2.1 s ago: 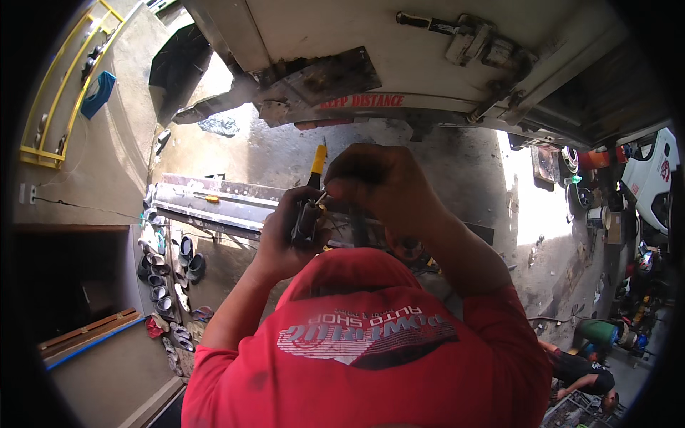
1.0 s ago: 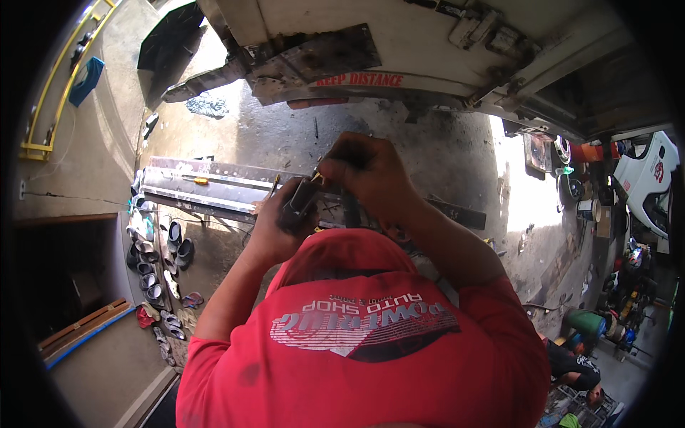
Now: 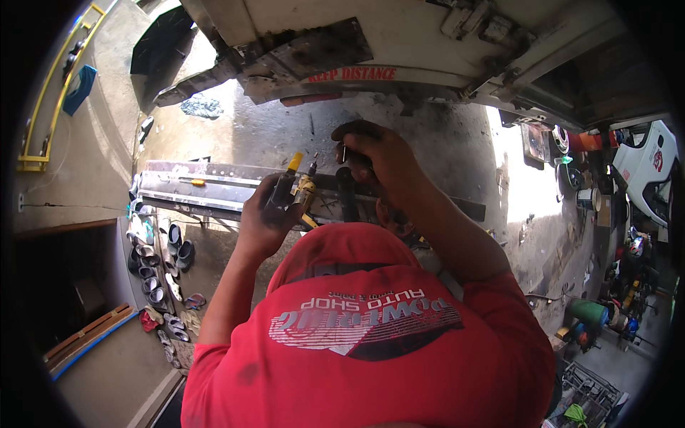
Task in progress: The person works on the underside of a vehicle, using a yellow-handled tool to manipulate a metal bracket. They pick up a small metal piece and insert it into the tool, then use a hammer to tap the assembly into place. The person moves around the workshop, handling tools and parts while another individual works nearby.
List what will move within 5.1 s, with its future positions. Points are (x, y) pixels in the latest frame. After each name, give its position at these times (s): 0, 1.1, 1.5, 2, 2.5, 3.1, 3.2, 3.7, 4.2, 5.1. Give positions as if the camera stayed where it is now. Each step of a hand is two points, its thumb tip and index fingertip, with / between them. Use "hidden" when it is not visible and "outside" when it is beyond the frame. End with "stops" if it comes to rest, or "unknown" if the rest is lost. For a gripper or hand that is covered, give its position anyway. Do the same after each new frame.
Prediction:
black hand riveter with yellow grips: (283, 190) (291, 212) (291, 215) (282, 218) (277, 233) (242, 263) (233, 265) (224, 271) (236, 251) (282, 237)
thin silver rivet pin: (345, 153) (336, 183) (337, 188) (385, 166) hidden hidden hidden hidden hidden hidden
small silver blind rivet: hidden hidden hidden hidden hidden hidden hidden hidden (288, 211) (296, 232)
left hand: (299, 208)/(288, 178) (304, 227)/(298, 198) (303, 226)/(297, 200) (297, 233)/(292, 206) (290, 249)/(283, 225) (253, 277)/(247, 255) (245, 278)/(237, 259) (233, 284)/(226, 266) (246, 267)/(242, 243) (294, 255)/(291, 224)
right hand: (347, 140)/(339, 141) (347, 188)/(332, 176) (340, 193)/(334, 181) (374, 178)/(372, 173) (360, 217)/(360, 211) (335, 213)/(336, 211) (334, 211)/(335, 210) (331, 206)/(333, 205) (294, 211)/(291, 210) (304, 239)/(306, 229)

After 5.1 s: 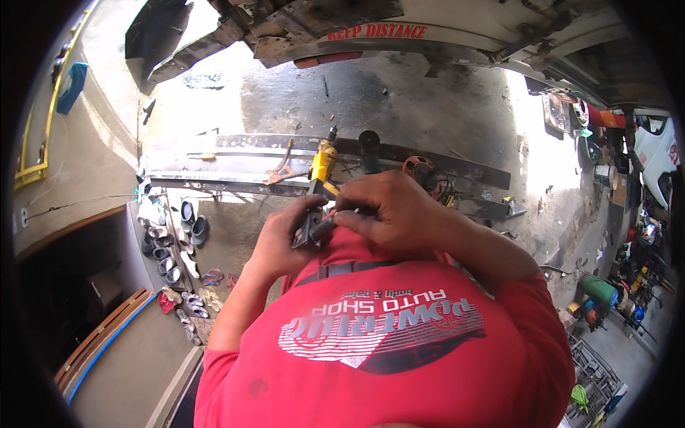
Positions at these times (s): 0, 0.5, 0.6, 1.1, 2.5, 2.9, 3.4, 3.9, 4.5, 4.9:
black hand riveter with yellow grips: (312, 216) (330, 219) (328, 219) (329, 220) (335, 220) (333, 222) (335, 224) (338, 226) stops
small silver blind rivet: (333, 213) (357, 213) (359, 216) hidden hidden hidden (365, 215) hidden hidden hidden
left hand: (326, 236)/(322, 200) (341, 240)/(338, 200) (343, 243)/(339, 201) (342, 238)/(340, 199) (343, 240)/(344, 200) (344, 239)/(345, 200) (345, 241)/(345, 202) (347, 241)/(349, 205) (345, 236)/(344, 209) (344, 237)/(344, 212)
right hand: (344, 222)/(344, 209) (368, 226)/(367, 208) (369, 226)/(369, 206) (362, 225)/(373, 211) (370, 220)/(375, 210) (369, 225)/(374, 211) (370, 224)/(378, 212) (369, 221)/(380, 213) (370, 200)/(376, 203) (367, 197)/(376, 203)

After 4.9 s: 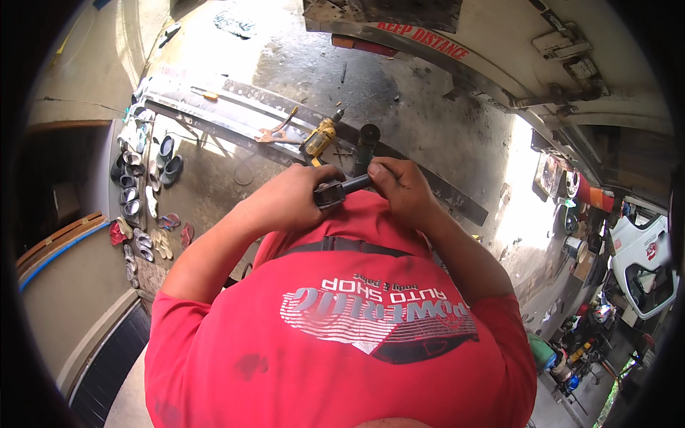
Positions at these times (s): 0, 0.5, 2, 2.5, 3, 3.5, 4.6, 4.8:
black hand riveter with yellow grips: (332, 190) (331, 187) (309, 160) (385, 136) (434, 143) (425, 134) (358, 154) (329, 153)
small silver blind rivet: hidden hidden hidden hidden hidden hidden (365, 135) (324, 134)
left hand: (331, 205)/(337, 182) (330, 204)/(333, 183) (314, 177)/(333, 157) (389, 148)/(393, 145) (445, 132)/(459, 110) (440, 118)/(458, 94) (341, 149)/(355, 133) (309, 147)/(321, 135)
right hand: (367, 173)/(372, 183) (369, 169)/(369, 183) (346, 156)/(349, 158) (457, 185)/(454, 176) (516, 193)/(528, 187) (502, 160)/(533, 143) (387, 128)/(397, 126) (338, 130)/(346, 128)

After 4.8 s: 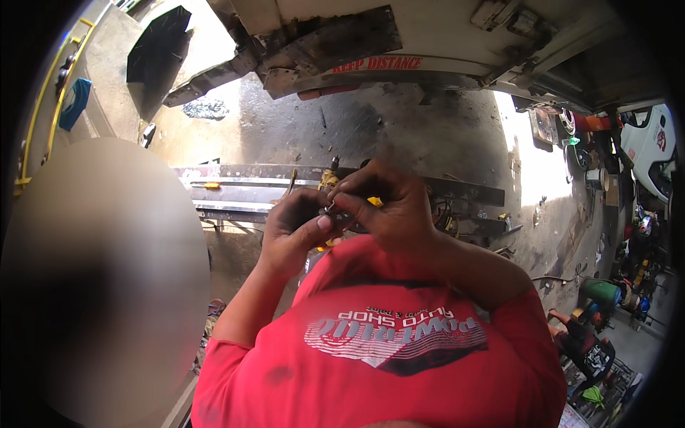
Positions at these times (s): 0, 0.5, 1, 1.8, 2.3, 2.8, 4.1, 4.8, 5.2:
black hand riveter with yellow grips: (340, 219) (296, 262) (269, 271) (251, 270) (255, 266) (251, 274) (251, 248) (262, 247) (261, 238)
rusty metal pliers: (290, 187) (290, 187) (290, 187) (290, 187) (290, 187) (268, 200) (255, 215) (265, 217) (259, 231)
small silver blind rivet: (330, 207) (291, 254) (263, 259) (243, 262) (253, 257) (246, 272) (248, 232) (257, 230) (253, 230)
left hand: (322, 222)/(327, 206) (288, 261)/(290, 259) (259, 266)/(264, 261) (242, 267)/(248, 264) (251, 262)/(255, 262) (242, 276)/(246, 276) (245, 238)/(251, 237) (253, 237)/(260, 234) (253, 234)/(257, 229)
right hand: (340, 201)/(346, 196) (307, 255)/(296, 247) (328, 215)/(324, 208) (248, 255)/(243, 248) (256, 242)/(255, 236) (305, 204)/(286, 188) (306, 248)/(264, 206) (314, 249)/(273, 207) (320, 254)/(277, 215)

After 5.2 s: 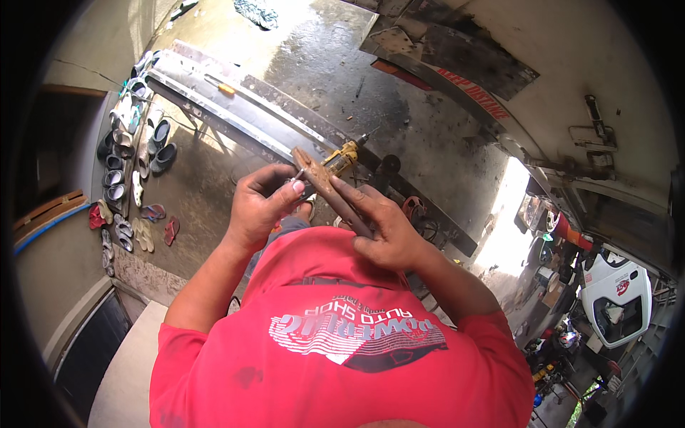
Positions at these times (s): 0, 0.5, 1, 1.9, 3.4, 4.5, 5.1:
black hand riveter with yellow grips: (303, 189) (282, 195) (281, 195) (447, 180) (471, 96) (481, 102) (476, 98)
rusty metal pliers: (329, 189) (367, 168) (360, 186) hidden hidden (360, 187) (360, 187)
small silver blind rivet: (299, 175) (279, 166) (273, 158) (476, 159) (496, 69) hidden hidden
left hand: (299, 181)/(300, 176) (273, 170)/(277, 171) (274, 161)/(274, 167) (476, 160)/(468, 159) (489, 75)/(485, 73) (314, 152)/(303, 155) (354, 103)/(349, 104)
right hand: (361, 239)/(338, 175) (370, 204)/(374, 164) (351, 202)/(358, 189) (424, 183)/(447, 165) (456, 95)/(470, 75) (480, 101)/(490, 83) (473, 99)/(482, 85)

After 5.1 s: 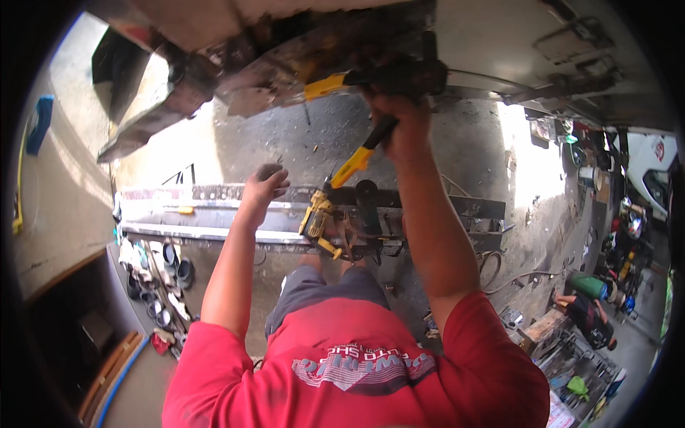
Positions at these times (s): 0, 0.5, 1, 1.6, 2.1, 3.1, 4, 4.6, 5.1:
black hand riveter with yellow grips: (385, 93) (387, 83) (401, 84) (409, 90) (418, 84) (411, 67) (401, 71) (382, 72) (375, 71)
left hand: (281, 172)/(281, 170) (286, 68)/(328, 79) (285, 66)/(316, 68) (313, 98)/(306, 68) (307, 98)/(291, 58) (307, 88)/(310, 82) (344, 98)/(336, 77) (336, 84)/(326, 73) (326, 82)/(319, 75)
right hand: (380, 101)/(384, 68) (379, 100)/(380, 62) (378, 98)/(377, 73) (395, 109)/(392, 80) (400, 105)/(395, 75) (388, 57)/(395, 42) (399, 44)/(397, 43) (374, 70)/(387, 65) (357, 100)/(371, 81)

